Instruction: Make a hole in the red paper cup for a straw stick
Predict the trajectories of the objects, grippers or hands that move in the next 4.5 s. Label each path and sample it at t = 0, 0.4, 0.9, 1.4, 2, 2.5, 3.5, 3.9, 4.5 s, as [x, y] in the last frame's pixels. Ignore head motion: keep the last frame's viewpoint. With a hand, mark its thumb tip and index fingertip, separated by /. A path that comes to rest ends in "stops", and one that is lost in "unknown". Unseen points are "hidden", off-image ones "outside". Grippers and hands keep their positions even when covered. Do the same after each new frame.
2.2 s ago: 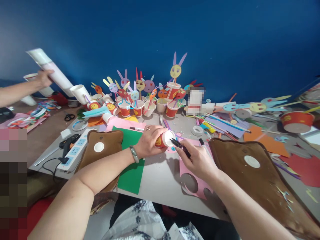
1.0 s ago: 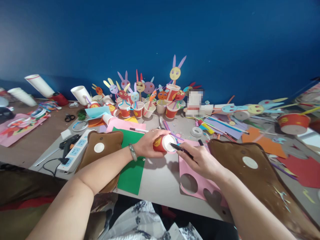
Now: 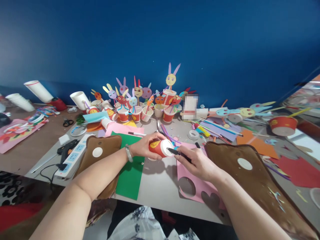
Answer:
red paper cup: [161, 148] [162, 148] [161, 150] [161, 150] [162, 142] [162, 141] [162, 143] [161, 144] [162, 145]
left hand: [163, 161]/[166, 142] [163, 162]/[167, 143] [163, 164]/[168, 144] [161, 162]/[168, 143] [166, 152]/[167, 134] [164, 147]/[165, 134] [166, 151]/[166, 135] [165, 152]/[167, 135] [165, 155]/[168, 136]
right hand: [176, 155]/[180, 160] [176, 156]/[178, 160] [176, 157]/[178, 161] [177, 158]/[180, 160] [176, 150]/[178, 151] [174, 149]/[177, 152] [174, 149]/[176, 152] [175, 151]/[178, 155] [176, 152]/[178, 156]

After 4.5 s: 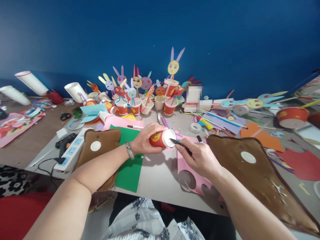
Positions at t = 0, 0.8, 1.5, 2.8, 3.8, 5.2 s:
small black thread snips: [181, 145] [181, 146] [188, 143] [184, 141] [176, 147] [172, 147]
left hand: [166, 148]/[169, 129] [164, 150]/[170, 131] [164, 149]/[168, 129] [168, 141]/[173, 133] [164, 139]/[164, 129] [166, 139]/[164, 127]
right hand: [177, 146]/[179, 149] [177, 146]/[181, 152] [179, 144]/[186, 148] [174, 140]/[178, 145] [171, 142]/[168, 152] [170, 149]/[172, 155]

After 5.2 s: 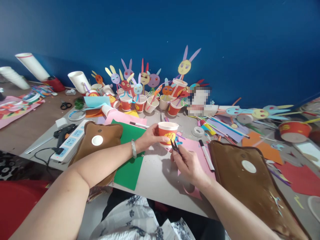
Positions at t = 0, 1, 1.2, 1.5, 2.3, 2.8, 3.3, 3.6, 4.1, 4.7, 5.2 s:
small black thread snips: [175, 149] [174, 146] [171, 146] [170, 146] stops
right hand: [173, 151]/[175, 157] [170, 150]/[170, 152] [168, 150]/[168, 153] [168, 150]/[169, 156] [167, 151]/[168, 154] [165, 152]/[167, 156] [165, 151]/[168, 155] stops

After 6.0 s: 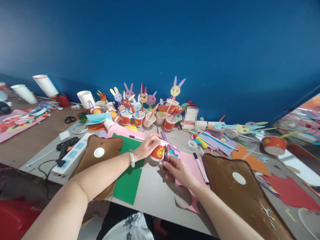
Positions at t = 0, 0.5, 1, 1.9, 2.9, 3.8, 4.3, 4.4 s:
left hand: [160, 140]/[158, 144] [161, 140]/[159, 144] [156, 145]/[160, 145] [161, 145]/[168, 144] [160, 144]/[167, 145] [161, 145]/[168, 145] [162, 146]/[165, 148] [162, 146]/[165, 148]

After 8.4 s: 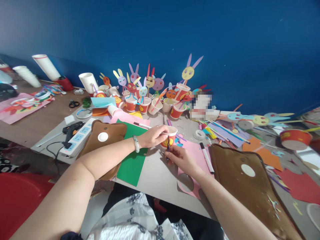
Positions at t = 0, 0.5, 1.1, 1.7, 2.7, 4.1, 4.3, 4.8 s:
small black thread snips: [168, 147] [169, 147] [175, 146] [175, 146] [175, 146] [178, 144] stops
right hand: [165, 152]/[168, 155] [165, 152]/[170, 156] [170, 148]/[169, 154] [171, 148]/[168, 153] [172, 148]/[168, 152] stops

